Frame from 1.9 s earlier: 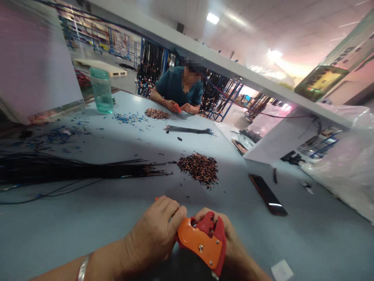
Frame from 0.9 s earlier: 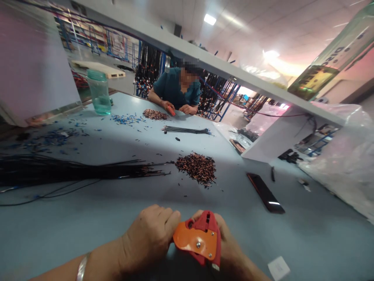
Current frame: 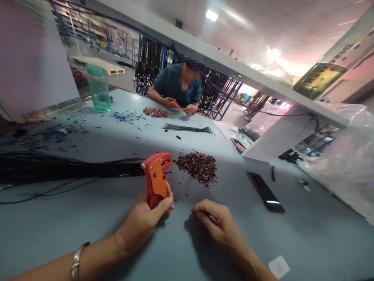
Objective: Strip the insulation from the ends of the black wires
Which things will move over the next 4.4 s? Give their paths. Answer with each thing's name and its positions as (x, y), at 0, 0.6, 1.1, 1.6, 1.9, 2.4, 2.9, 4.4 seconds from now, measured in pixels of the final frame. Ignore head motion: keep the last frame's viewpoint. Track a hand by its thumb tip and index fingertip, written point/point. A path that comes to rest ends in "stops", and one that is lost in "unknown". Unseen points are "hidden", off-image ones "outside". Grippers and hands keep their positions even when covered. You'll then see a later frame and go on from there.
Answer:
red and orange wire stripper: (158, 186) (168, 196) (153, 183) (147, 183) (147, 182) (146, 181) (145, 180) (177, 206)
short black wire: (210, 216) (199, 222) (192, 208) (189, 205) (196, 205) (186, 205) (194, 182) (208, 192)
left hand: (175, 195)/(172, 194) (181, 221)/(183, 206) (169, 192)/(165, 185) (163, 191)/(159, 184) (164, 191)/(161, 184) (162, 189)/(160, 183) (162, 189)/(160, 183) (181, 230)/(186, 222)
right hand: (197, 212)/(191, 218) (188, 222)/(192, 226) (197, 212)/(193, 218) (195, 207)/(195, 215) (201, 204)/(204, 214) (193, 206)/(196, 215) (198, 187)/(197, 194) (212, 195)/(206, 195)

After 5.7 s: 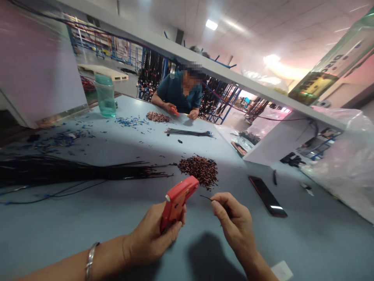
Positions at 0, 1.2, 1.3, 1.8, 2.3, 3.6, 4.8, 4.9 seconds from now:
red and orange wire stripper: (174, 206) (190, 232) (191, 233) (190, 235) (191, 240) (184, 222) stops
short black wire: (211, 200) (219, 208) (219, 209) (216, 213) (218, 217) (217, 207) stops
left hand: (182, 222)/(186, 220) (179, 229)/(188, 219) (179, 230)/(188, 219) (180, 230)/(187, 222) (182, 233)/(189, 228) (189, 260)/(194, 248) (188, 267)/(194, 251) (188, 266)/(194, 251)
right hand: (214, 203)/(211, 206) (221, 206)/(218, 212) (220, 208)/(218, 214) (215, 211)/(213, 217) (218, 211)/(216, 221) (222, 207)/(218, 212) (223, 208)/(221, 216) (223, 208)/(221, 215)

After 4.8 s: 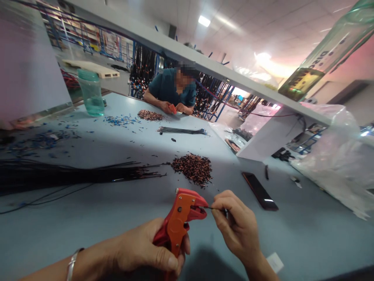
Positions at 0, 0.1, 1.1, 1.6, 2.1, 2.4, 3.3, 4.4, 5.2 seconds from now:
red and orange wire stripper: (176, 226) (177, 226) (176, 228) (175, 227) (176, 228) (176, 226) (171, 209) (173, 216) (185, 232)
short black wire: (211, 208) (211, 208) (210, 213) (211, 214) (210, 215) (210, 214) (211, 204) (205, 238) hidden
left hand: (180, 272)/(187, 254) (180, 271)/(187, 253) (188, 266)/(180, 263) (190, 264)/(173, 265) (192, 263)/(173, 264) (193, 262)/(173, 260) (184, 233)/(173, 239) (173, 225)/(176, 222) (170, 228)/(181, 216)
right hand: (216, 207)/(214, 215) (216, 207)/(214, 215) (212, 210)/(210, 220) (213, 211)/(211, 220) (213, 211)/(211, 222) (212, 210)/(210, 222) (214, 205)/(213, 214) (195, 207)/(196, 217) (187, 230)/(194, 229)

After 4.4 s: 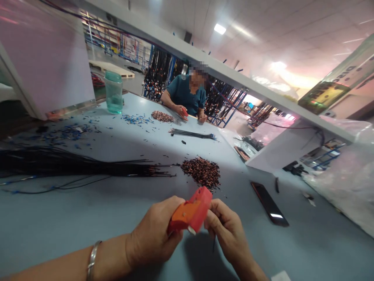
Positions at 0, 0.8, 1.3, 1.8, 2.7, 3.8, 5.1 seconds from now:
red and orange wire stripper: (184, 215) (195, 233) (195, 234) (195, 236) (194, 244) (192, 234) (159, 179)
short black wire: (214, 242) hidden hidden hidden hidden (214, 244) (181, 221)
left hand: (183, 224)/(187, 221) (179, 227)/(191, 217) (179, 227)/(191, 217) (180, 228)/(191, 219) (180, 226)/(181, 240) (195, 254)/(185, 249) (167, 183)/(169, 182)
right hand: (205, 209)/(205, 219) (197, 230)/(203, 231) (197, 230)/(202, 231) (199, 229)/(204, 233) (195, 237)/(206, 241) (200, 213)/(203, 214) (184, 219)/(185, 226)

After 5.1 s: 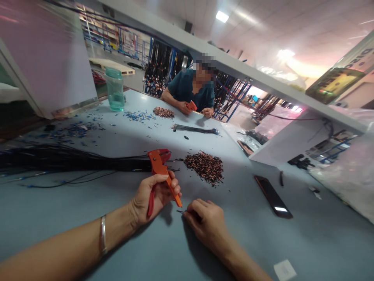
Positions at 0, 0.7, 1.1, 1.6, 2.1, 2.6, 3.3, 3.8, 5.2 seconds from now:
red and orange wire stripper: (162, 173) (160, 172) (169, 177) (171, 180) (169, 177) (161, 173) (164, 174) (180, 192) (185, 200)
short black wire: (185, 212) (192, 207) (200, 203) (197, 204) (199, 205) (195, 216) (196, 205) (210, 188) (210, 195)
left hand: (170, 176)/(172, 176) (168, 176)/(171, 174) (175, 186)/(181, 184) (178, 190)/(184, 188) (176, 188)/(182, 184) (169, 176)/(174, 176) (169, 178)/(175, 178) (185, 204)/(191, 205) (190, 221)/(193, 215)
right hand: (188, 211)/(188, 217) (196, 209)/(193, 212) (200, 204)/(201, 208) (197, 205)/(199, 211) (199, 209)/(200, 213) (197, 215)/(203, 226) (200, 204)/(205, 214) (213, 192)/(210, 192) (214, 198)/(208, 198)

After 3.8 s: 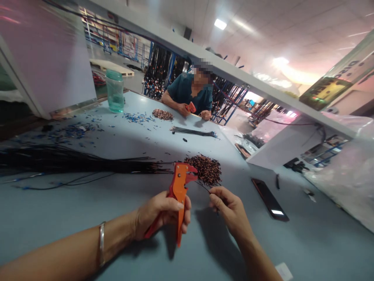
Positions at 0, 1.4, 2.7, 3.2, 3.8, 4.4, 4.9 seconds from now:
red and orange wire stripper: (179, 195) (184, 203) (184, 204) (183, 204) (192, 226) (192, 223) (192, 221)
short black wire: (209, 190) (209, 198) (215, 197) (212, 199) (216, 200) (214, 208) (213, 208)
left hand: (183, 207)/(190, 208) (189, 224)/(192, 218) (186, 227)/(194, 222) (189, 230)/(194, 218) (184, 220)/(192, 212) (179, 217)/(189, 209) (178, 215)/(188, 209)
right hand: (211, 195)/(208, 195) (213, 201)/(206, 201) (216, 199)/(214, 201) (214, 201)/(211, 204) (216, 199)/(212, 203) (218, 208)/(213, 214) (217, 210)/(211, 215)

